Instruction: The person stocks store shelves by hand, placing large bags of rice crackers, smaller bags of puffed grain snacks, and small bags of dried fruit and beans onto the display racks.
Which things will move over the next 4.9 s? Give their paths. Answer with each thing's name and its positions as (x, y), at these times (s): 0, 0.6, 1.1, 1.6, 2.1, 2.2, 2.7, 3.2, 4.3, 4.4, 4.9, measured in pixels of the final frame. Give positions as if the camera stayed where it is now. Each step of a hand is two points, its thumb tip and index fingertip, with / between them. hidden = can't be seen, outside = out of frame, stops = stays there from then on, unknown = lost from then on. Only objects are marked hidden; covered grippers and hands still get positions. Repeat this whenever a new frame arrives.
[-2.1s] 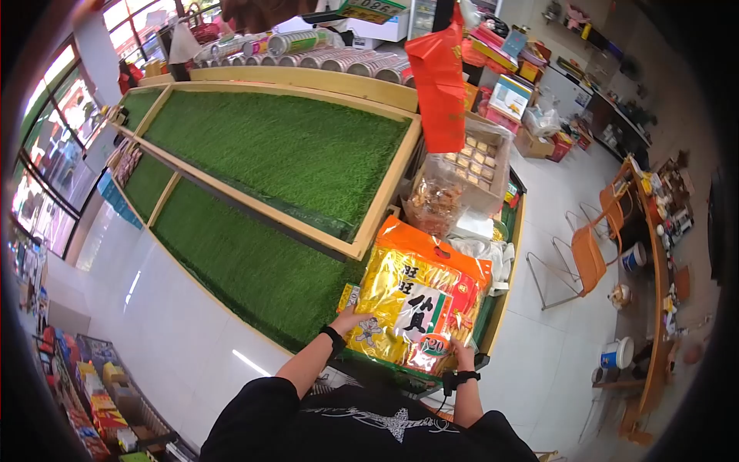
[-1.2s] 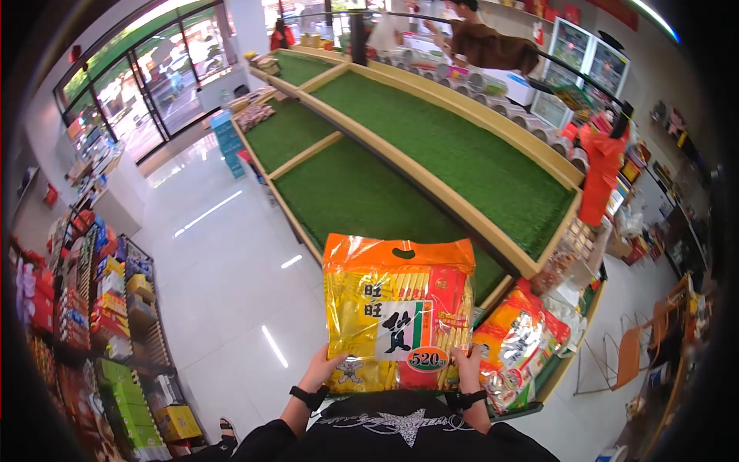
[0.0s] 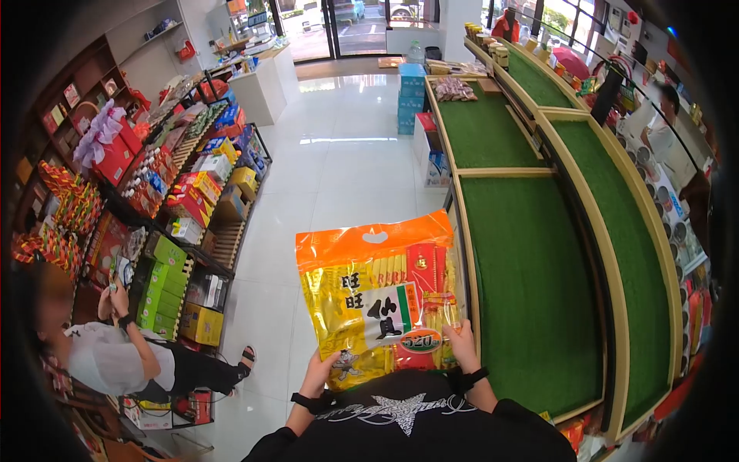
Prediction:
yellow rice cracker bag: (380, 298) (408, 241) (411, 193) (381, 165) (383, 127) (386, 123) (398, 117) (403, 100) (450, 96) (455, 98) (463, 108)
right hand: (445, 327)/(453, 323) (467, 260)/(472, 261) (455, 221)/(461, 222) (418, 180)/(426, 186) (419, 133)/(429, 139) (423, 130)/(432, 136) (430, 120)/(439, 126) (425, 103)/(432, 109) (456, 104)/(459, 111) (458, 106)/(460, 112) (448, 110)/(452, 117)

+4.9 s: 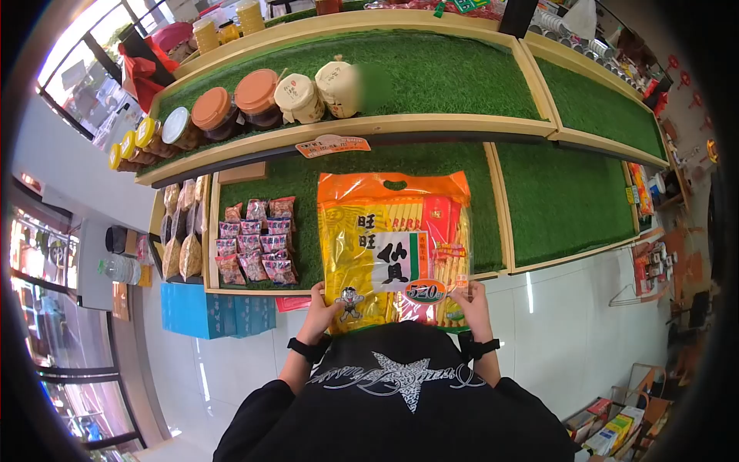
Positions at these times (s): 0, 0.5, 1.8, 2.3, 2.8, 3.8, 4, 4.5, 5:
yellow rice cracker bag: (395, 251) (372, 261) (359, 216) stops
left hand: (343, 302)/(328, 284) (321, 305)/(312, 286) (307, 323)/(308, 320) (360, 298)/(359, 297) (492, 324)/(494, 319) (609, 296)/(609, 294) (613, 286)/(613, 284) (611, 275)/(611, 273) (639, 289)/(639, 287)
right hand: (454, 294)/(466, 285) (428, 297)/(440, 292) (461, 346)/(460, 346) (478, 393)/(476, 391) (503, 428)/(500, 426) (597, 386)/(597, 383) (609, 371)/(608, 368) (622, 344)/(620, 341) (643, 347)/(642, 345)

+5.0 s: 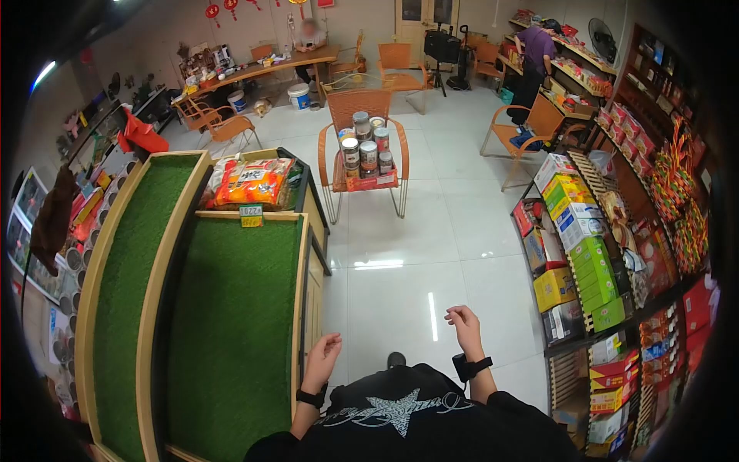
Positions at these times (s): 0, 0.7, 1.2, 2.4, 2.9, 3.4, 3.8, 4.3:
orange-red snow cracker bag: (249, 182) (249, 182) (249, 182) (248, 177) (254, 172) (267, 189) (358, 253) (428, 284)
left hand: (338, 345)/(337, 337) (315, 263)/(315, 258) (279, 230)/(279, 226) (263, 189)/(262, 199) (273, 188)/(274, 196) (297, 200)/(294, 208) (410, 238)/(408, 252) (453, 240)/(454, 252)
right hand: (453, 312)/(448, 311) (406, 241)/(403, 242) (356, 206)/(354, 207) (280, 169)/(283, 170) (280, 157)/(286, 161) (288, 166)/(287, 170) (332, 221)/(327, 229) (371, 261)/(367, 276)

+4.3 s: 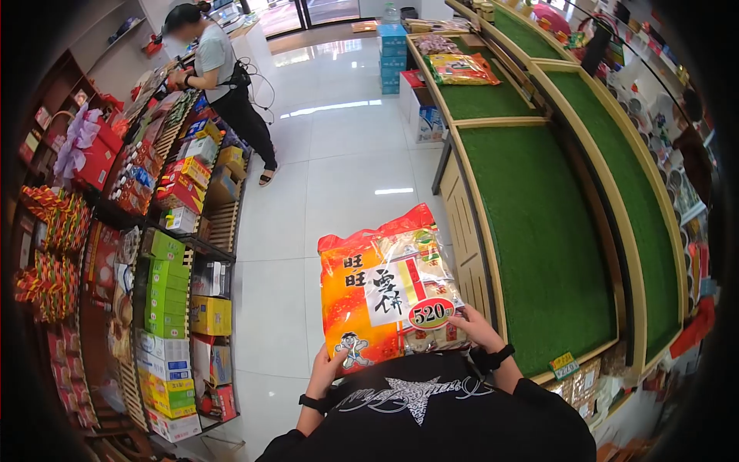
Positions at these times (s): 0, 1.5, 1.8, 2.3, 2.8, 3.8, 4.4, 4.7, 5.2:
orange-red snow cracker bag: (388, 289) (422, 100) (387, 85) (377, 72) (417, 43) (482, 62) (481, 88) stops
left hand: (347, 351)/(346, 340) (377, 141)/(375, 137) (342, 127)/(342, 125) (337, 113)/(337, 114) (383, 72)/(381, 72) (451, 62)/(453, 67) (453, 90)/(452, 94) stops
right hand: (450, 319)/(449, 307) (464, 152)/(465, 160) (428, 131)/(434, 141) (414, 104)/(421, 115) (447, 77)/(450, 87) (485, 93)/(486, 102) (472, 116)/(476, 124) (464, 122)/(466, 128) (465, 112)/(468, 126)

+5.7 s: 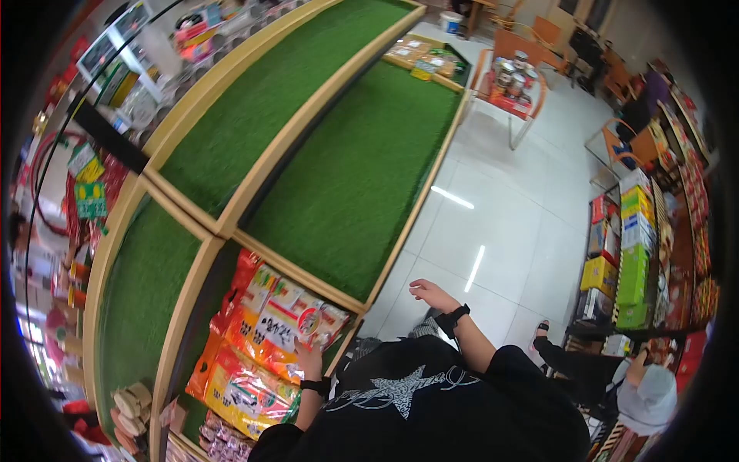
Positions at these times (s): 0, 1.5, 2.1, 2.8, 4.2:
orange-red snow cracker bag: (281, 320) (301, 259) stops
left hand: (318, 343)/(294, 338) (508, 147)/(508, 129) (488, 123)/(490, 114) (531, 103)/(532, 97) (460, 48)/(456, 44)
right hand: (411, 290)/(410, 287) (579, 211)/(578, 208) (558, 171)/(555, 170) (580, 138)/(578, 136) (489, 56)/(486, 57)

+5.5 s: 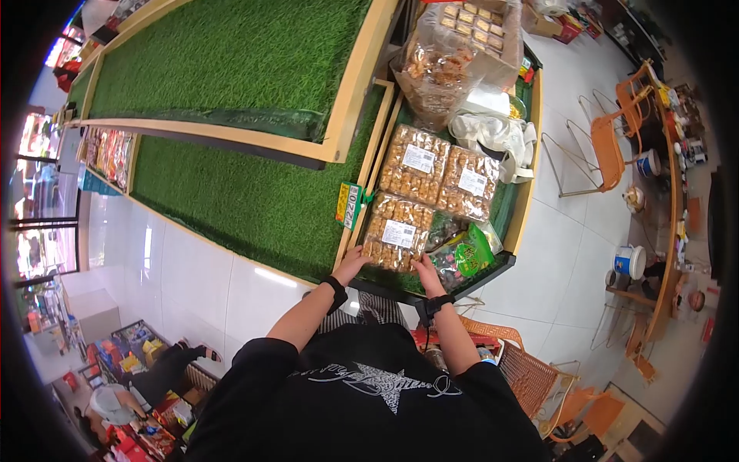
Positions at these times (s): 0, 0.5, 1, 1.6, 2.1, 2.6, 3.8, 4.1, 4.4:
clear pack of puffed grain snacks: (397, 233) (394, 242) (235, 301) (168, 375) (146, 362) (113, 325) (91, 294) (87, 287) (79, 255)
left hand: (372, 256)/(360, 246) (367, 259)/(366, 253) (228, 345)/(225, 315) (188, 405)/(182, 391) (162, 389)/(160, 378) (125, 350)/(123, 340) (96, 317)/(96, 307) (92, 308)/(92, 300) (81, 277)/(81, 271)
right hand: (414, 259)/(419, 253) (420, 269)/(418, 264) (279, 330)/(282, 307) (182, 377)/(171, 356) (149, 356)/(145, 338) (113, 314)/(111, 298) (93, 290)/(93, 276) (88, 282)/(88, 269) (82, 253)/(83, 238)

